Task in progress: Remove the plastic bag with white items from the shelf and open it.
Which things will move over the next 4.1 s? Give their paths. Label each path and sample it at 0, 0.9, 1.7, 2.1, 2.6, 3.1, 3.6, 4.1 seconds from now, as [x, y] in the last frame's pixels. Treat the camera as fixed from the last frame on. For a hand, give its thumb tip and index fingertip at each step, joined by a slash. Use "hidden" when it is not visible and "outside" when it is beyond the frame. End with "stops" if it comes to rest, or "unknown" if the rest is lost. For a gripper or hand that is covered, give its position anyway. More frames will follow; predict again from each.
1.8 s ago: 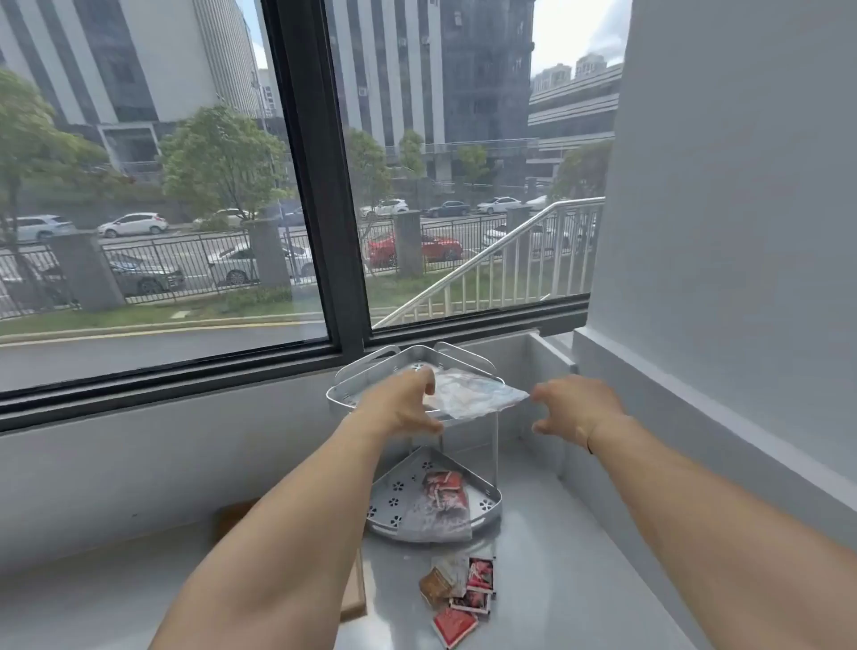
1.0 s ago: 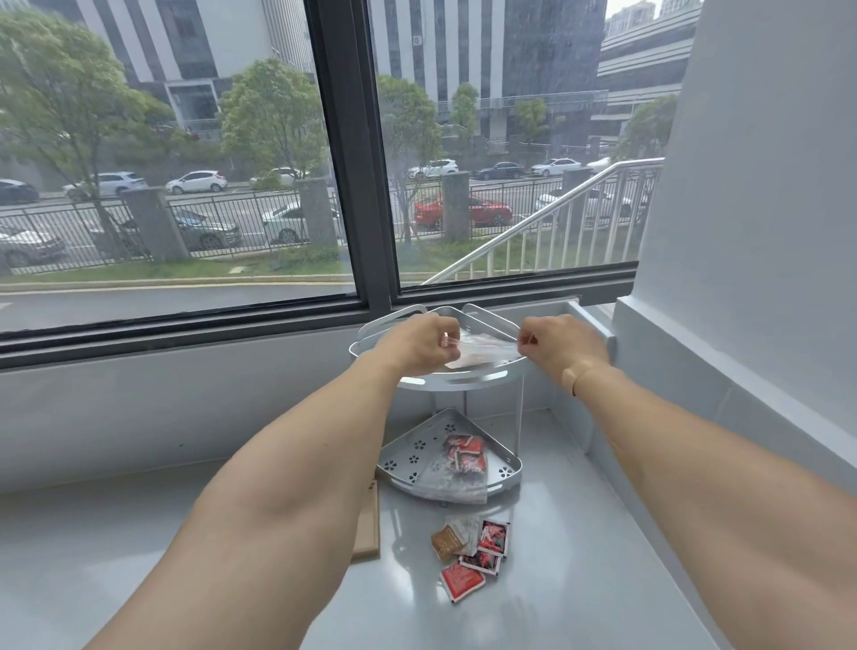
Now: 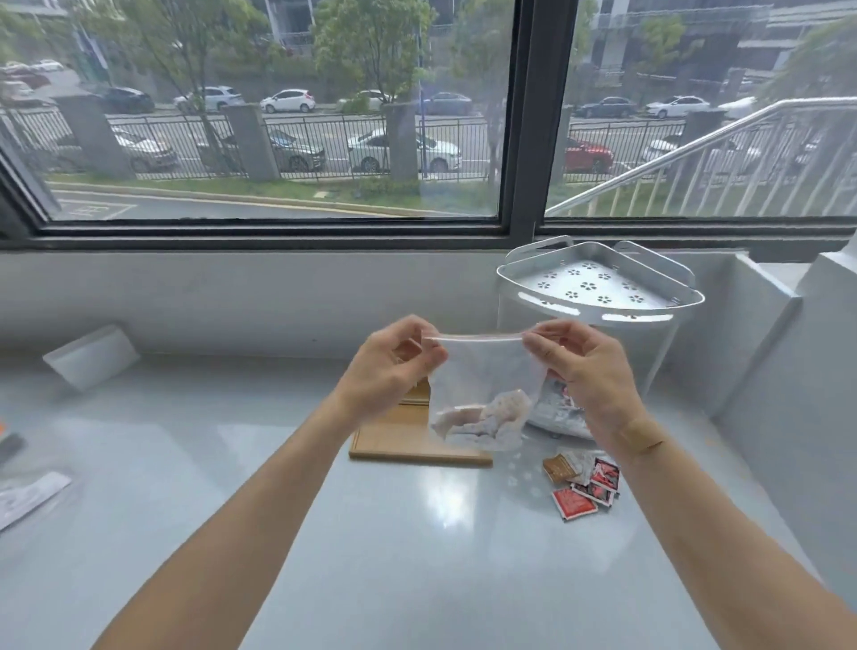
clear zip plastic bag: [483, 390] [397, 541] [370, 564] [373, 561] [376, 563] [371, 532] [340, 492] [345, 436]
bunch of white packets: [482, 421] [396, 563] [375, 596] [375, 595] [376, 585] [359, 535] [326, 508] [340, 455]
left hand: [445, 348]/[437, 350] [383, 485]/[370, 485] [379, 550]/[366, 563] [385, 553]/[370, 560] [377, 545]/[371, 557] [336, 514]/[324, 523] [351, 457]/[338, 468] [351, 484]/[365, 497]
right hand: [524, 339]/[530, 333] [428, 554]/[423, 556] [374, 530]/[374, 549] [376, 534]/[381, 556] [385, 545]/[384, 564] [441, 526]/[455, 532] [346, 485]/[358, 490] [352, 418]/[353, 421]

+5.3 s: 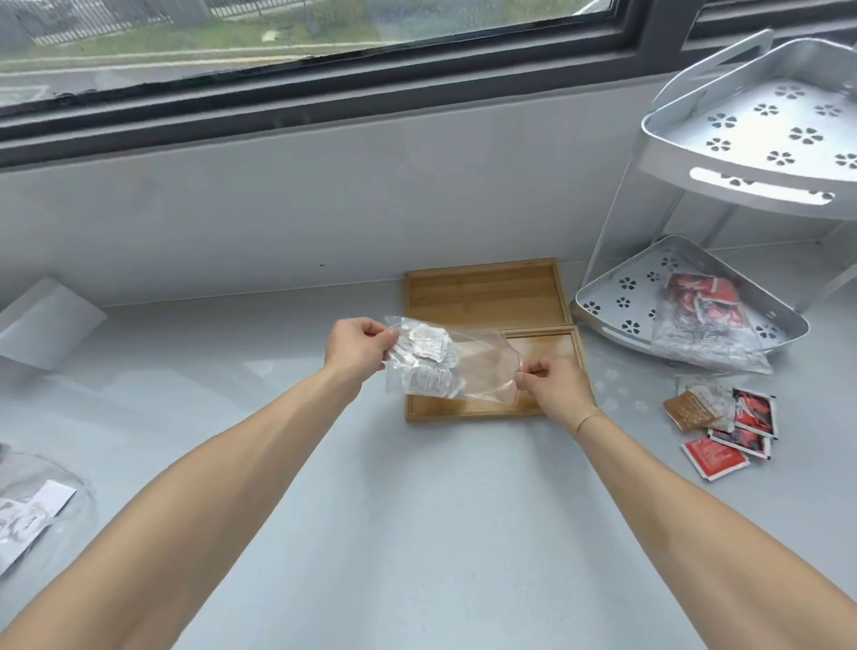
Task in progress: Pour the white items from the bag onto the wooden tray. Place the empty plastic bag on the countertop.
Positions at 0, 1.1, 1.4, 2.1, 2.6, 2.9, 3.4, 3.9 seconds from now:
clear zip plastic bag: [453, 363] [424, 332] [415, 329] [543, 386] [777, 523] outside outside outside
bunch of white packets: [424, 359] [454, 372] [449, 378] [495, 375] stops
left hand: [396, 329]/[392, 339] [386, 264]/[382, 274] [373, 263]/[368, 275] [475, 359]/[470, 360] [747, 473]/[734, 452] outside outside outside
right hand: [516, 377]/[515, 379] [474, 366]/[475, 369] [469, 364]/[470, 366] [619, 427]/[638, 410] outside outside outside outside

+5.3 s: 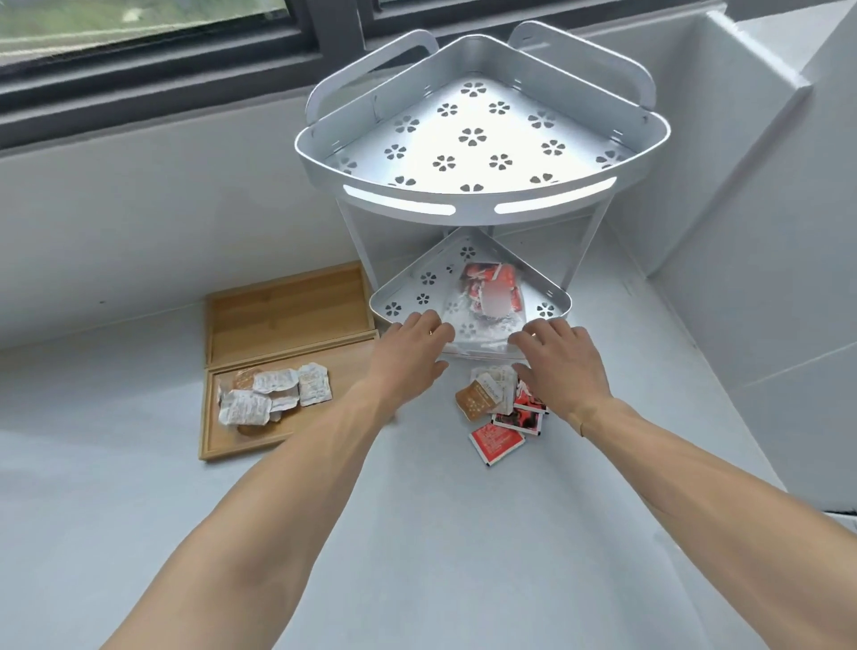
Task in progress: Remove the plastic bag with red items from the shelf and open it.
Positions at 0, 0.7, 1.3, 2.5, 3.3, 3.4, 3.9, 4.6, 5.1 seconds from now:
clear zip plastic bag: [485, 314] [462, 327] [315, 512] outside outside outside outside [160, 632] [123, 625]
bunch of red packets: [491, 288] [470, 318] [343, 513] outside outside outside outside [211, 601] [173, 611]
left hand: [445, 360]/[446, 336] [389, 343]/[402, 340] [212, 481]/[223, 488] [131, 647]/outside [154, 644]/outside [154, 644]/outside [153, 643]/outside [73, 616]/[62, 634] [81, 597]/[73, 630]
right hand: [522, 370]/[520, 347] [504, 335]/[507, 344] [355, 484]/[357, 485] outside [167, 631]/[172, 643] [172, 631]/[173, 644] [141, 629]/[163, 645] [221, 598]/[233, 603] [88, 640]/[121, 601]

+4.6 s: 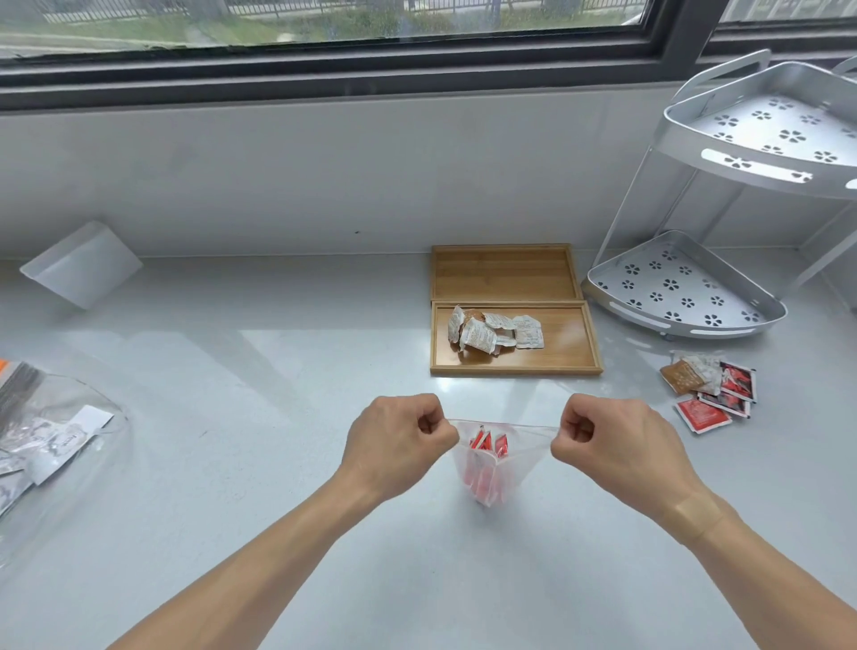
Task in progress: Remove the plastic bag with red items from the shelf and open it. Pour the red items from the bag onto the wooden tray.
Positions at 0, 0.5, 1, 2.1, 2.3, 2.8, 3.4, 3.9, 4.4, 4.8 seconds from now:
clear zip plastic bag: [494, 456] [489, 435] [451, 378] [453, 279] [455, 269] [467, 256] [470, 249] [465, 240] [482, 230] [611, 332]
bunch of red packets: [487, 462] [471, 456] [458, 408] [428, 271] [440, 258] [485, 257] [493, 267] [487, 271] stops
left hand: [439, 422]/[430, 433] [464, 404]/[462, 424] [396, 388]/[411, 410] [403, 251]/[409, 266] [410, 230]/[411, 244] [446, 187]/[449, 203] [456, 153]/[456, 171] [459, 142]/[458, 162] [465, 151]/[468, 171] [601, 279]/[598, 294]
right hand: [563, 435]/[578, 440] [502, 423]/[513, 408] [449, 362]/[454, 369] [508, 243]/[509, 250] [506, 251]/[508, 259] [514, 262]/[515, 265] [513, 251]/[515, 252] [510, 243]/[506, 252] [538, 247]/[539, 252] [735, 374]/[730, 374]

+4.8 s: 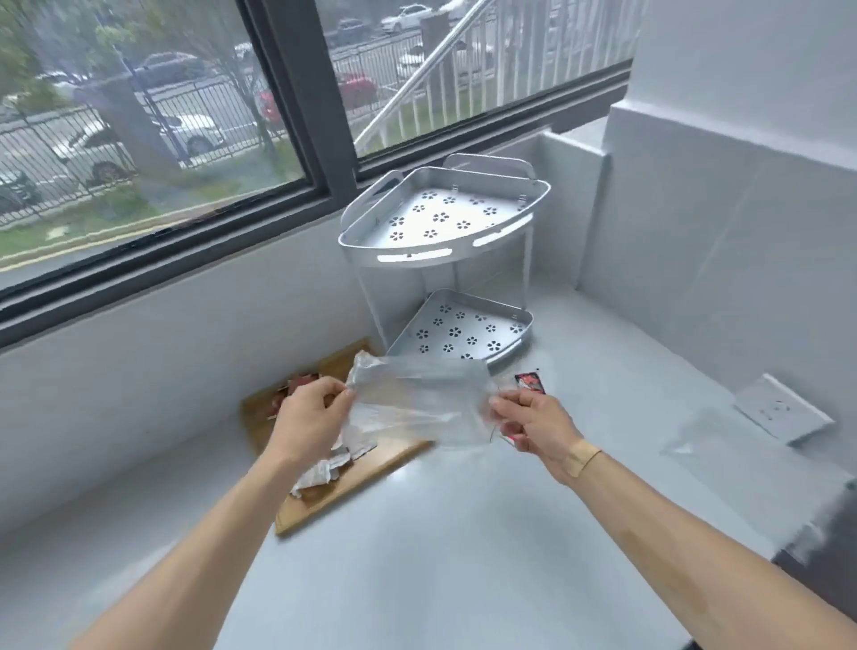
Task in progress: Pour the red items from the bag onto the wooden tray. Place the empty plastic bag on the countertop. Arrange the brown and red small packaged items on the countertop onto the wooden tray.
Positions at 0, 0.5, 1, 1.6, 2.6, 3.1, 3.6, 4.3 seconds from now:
clear zip plastic bag: [420, 401] [632, 485] [667, 521] [659, 507] stops
brown and white packets: [492, 401] [492, 401] [492, 401] [492, 401] [492, 401] [488, 397] [496, 401] [443, 471]
small white packet: [503, 387] [503, 387] [503, 387] [503, 387] [503, 387] [492, 377] [497, 376] [486, 419]
left hand: [351, 388]/[354, 402] [580, 438]/[582, 442] [621, 453]/[617, 459] [579, 439]/[571, 436] [493, 397]/[473, 385] [482, 405]/[476, 398] [479, 407]/[481, 397] [440, 477]/[436, 479]
right hand: [489, 405]/[488, 406] [750, 535]/[754, 542] [775, 569]/[779, 594] [724, 466]/[742, 475] [511, 372]/[498, 365] [500, 373]/[500, 375] [508, 374]/[506, 373] [500, 416]/[491, 415]

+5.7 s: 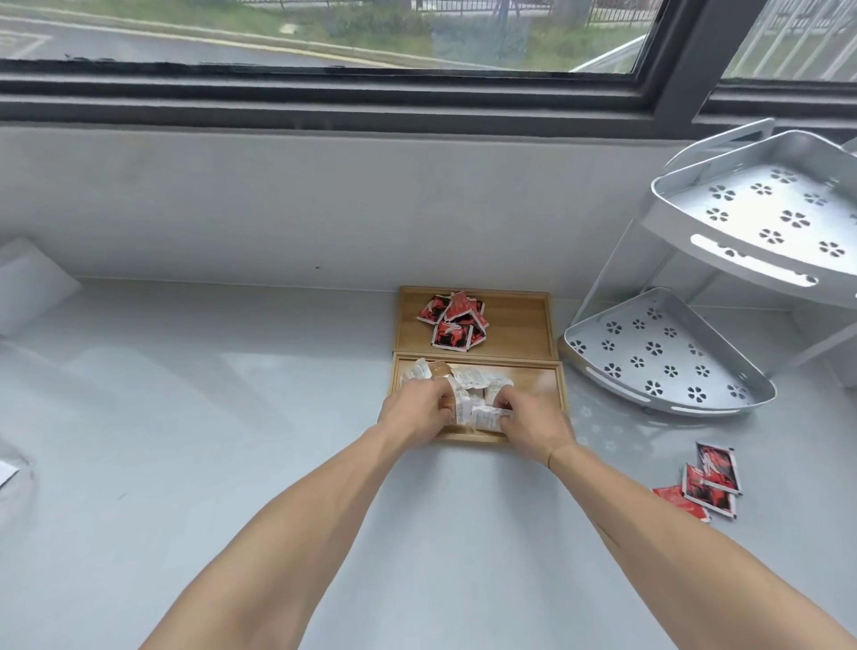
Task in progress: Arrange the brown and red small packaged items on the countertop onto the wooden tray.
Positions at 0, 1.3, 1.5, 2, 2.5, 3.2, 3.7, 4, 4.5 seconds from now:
small red packet: [679, 504] [679, 504] [679, 504] [679, 504] [697, 510] [683, 496] [722, 515] [700, 530] [535, 503]
red and black packet: [708, 493] [708, 493] [708, 493] [708, 493] [708, 493] [708, 493] [704, 511] [702, 521] [534, 519]
red and black packet: [718, 466] [718, 466] [718, 466] [718, 466] [729, 471] [787, 518] [807, 546] [780, 546] [644, 515]
left hand: [443, 407]/[449, 401] [510, 517]/[501, 485] [562, 523]/[553, 490] [661, 515]/[643, 490] [697, 511]/[667, 475] [677, 498]/[674, 483] [708, 504]/[702, 489] [666, 504]/[676, 495] [520, 488]/[528, 492]
right hand: [512, 415]/[498, 403] [603, 515]/[606, 501] [683, 563]/[681, 551] [783, 531]/[769, 517] [763, 472]/[707, 434] [780, 506]/[770, 486] [825, 550]/[806, 524] [812, 560]/[771, 518] [668, 510]/[632, 488]

